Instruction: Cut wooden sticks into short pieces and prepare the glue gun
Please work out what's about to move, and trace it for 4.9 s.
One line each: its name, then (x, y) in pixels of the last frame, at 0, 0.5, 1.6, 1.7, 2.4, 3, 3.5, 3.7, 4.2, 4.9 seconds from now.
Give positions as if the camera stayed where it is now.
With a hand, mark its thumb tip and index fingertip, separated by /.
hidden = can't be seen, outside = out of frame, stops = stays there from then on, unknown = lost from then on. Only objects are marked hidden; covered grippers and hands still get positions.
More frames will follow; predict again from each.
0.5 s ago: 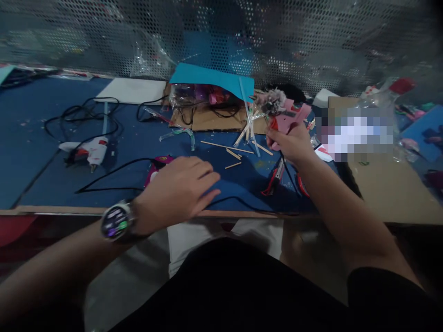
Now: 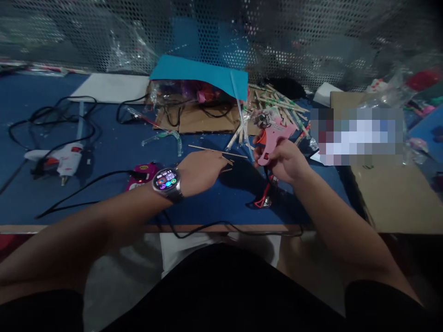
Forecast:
pink hot glue gun: (274, 138) (271, 137) (255, 147) (254, 146) (252, 146) (254, 146) (261, 148) stops
left hand: (218, 169)/(220, 171) (219, 189)/(221, 188) (220, 176)/(232, 163) (221, 176)/(233, 164) (226, 183)/(230, 179) stops
right hand: (265, 155)/(262, 141) (261, 160)/(255, 147) (245, 161)/(246, 152) (244, 161)/(246, 152) (243, 162)/(246, 154) (249, 161)/(244, 152) (251, 149)/(246, 164) (251, 149)/(252, 166) (251, 148)/(250, 164) (243, 154)/(248, 161)

